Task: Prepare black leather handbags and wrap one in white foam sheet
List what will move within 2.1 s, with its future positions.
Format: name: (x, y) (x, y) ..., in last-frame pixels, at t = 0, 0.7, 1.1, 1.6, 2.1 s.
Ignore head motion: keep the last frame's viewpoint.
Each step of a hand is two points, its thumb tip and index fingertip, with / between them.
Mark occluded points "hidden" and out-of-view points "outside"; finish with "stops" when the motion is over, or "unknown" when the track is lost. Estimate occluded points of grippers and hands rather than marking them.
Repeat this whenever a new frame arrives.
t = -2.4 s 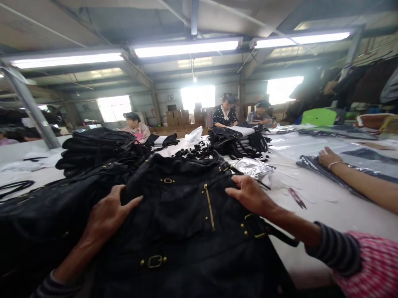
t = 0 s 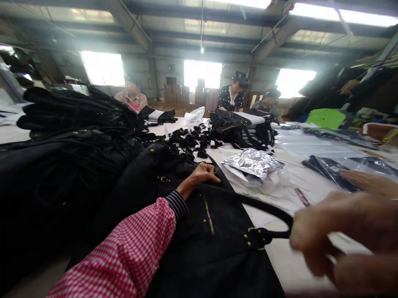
black leather handbag with gold buckles: (187, 232) (203, 229) (197, 240) (201, 243) (202, 257)
left hand: (221, 179)/(210, 177) (262, 243)/(255, 210) (230, 246)/(242, 240) (225, 238)/(235, 239) outside
right hand: (311, 232)/(296, 217) (273, 234)/(261, 223) (286, 270)/(268, 248) outside unknown

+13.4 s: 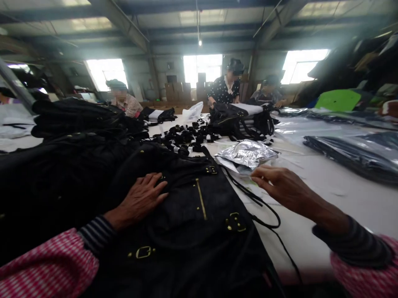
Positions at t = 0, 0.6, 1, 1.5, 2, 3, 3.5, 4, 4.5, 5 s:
black leather handbag with gold buckles: (177, 225) (180, 197) (182, 194) (182, 200) (178, 219) (176, 228) (181, 220) (178, 230) (184, 235) (177, 233)
left hand: (163, 193)/(165, 185) (213, 173)/(208, 171) (207, 175)/(207, 172) (206, 172)/(204, 171) (208, 173)/(202, 172) (134, 180)/(121, 174) (137, 168)/(135, 164) (148, 174)/(150, 167) (243, 213)/(239, 191) (212, 194)/(195, 195)
right hand: (253, 179)/(253, 184) (223, 168)/(220, 168) (223, 165)/(221, 165) (219, 149)/(215, 147) (225, 137)/(220, 122) (226, 186)/(223, 190) (239, 175)/(228, 173) (217, 195)/(205, 184) (227, 203)/(216, 192) (230, 199)/(228, 202)

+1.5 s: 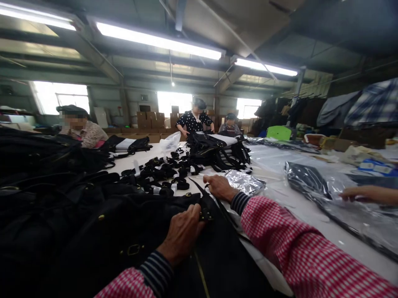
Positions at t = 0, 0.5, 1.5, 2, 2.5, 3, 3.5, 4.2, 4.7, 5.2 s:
black leather handbag with gold buckles: (171, 273) outside outside outside outside outside outside outside outside outside
left hand: (202, 219)/(200, 218) (204, 219)/(196, 220) (92, 274)/(64, 268) (103, 247)/(98, 236) (125, 258)/(128, 237) (276, 292)/(254, 246) (224, 263)/(199, 270) (212, 257)/(212, 241) (211, 255)/(211, 236) (223, 278)/(211, 268)
right hand: (212, 185)/(206, 182) (217, 171)/(209, 155) (237, 242)/(234, 249) (251, 225)/(236, 222) (235, 266)/(213, 249) (251, 278)/(230, 259) (240, 258)/(240, 264) (218, 238)/(219, 237) (217, 236)/(213, 231) (216, 236)/(209, 226)

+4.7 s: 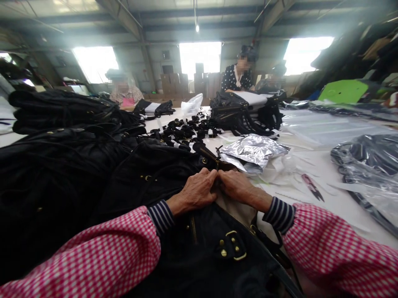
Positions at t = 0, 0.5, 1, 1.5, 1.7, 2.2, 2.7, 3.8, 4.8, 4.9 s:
black leather handbag with gold buckles: (180, 240) (179, 245) (181, 245) (183, 245) (186, 240) (184, 229) stops
strip of green stickers: (266, 187) (266, 187) (266, 187) (266, 187) (266, 187) (266, 187) (266, 187) (252, 178) (264, 177) (263, 181)
left hand: (214, 193)/(216, 181) (219, 206)/(212, 199) (220, 205)/(213, 200) (218, 202)/(224, 193) (217, 199)/(230, 195) (218, 198)/(221, 199) (213, 200)/(217, 199) (214, 195)/(218, 198) stops
right hand: (223, 183)/(220, 180) (221, 183)/(217, 176) (221, 179)/(217, 182) (229, 200)/(232, 205) (230, 198)/(231, 202) (242, 197)/(242, 201) (276, 208)/(265, 206) (260, 184)/(259, 188) (268, 172)/(271, 176) (269, 171)/(273, 175)

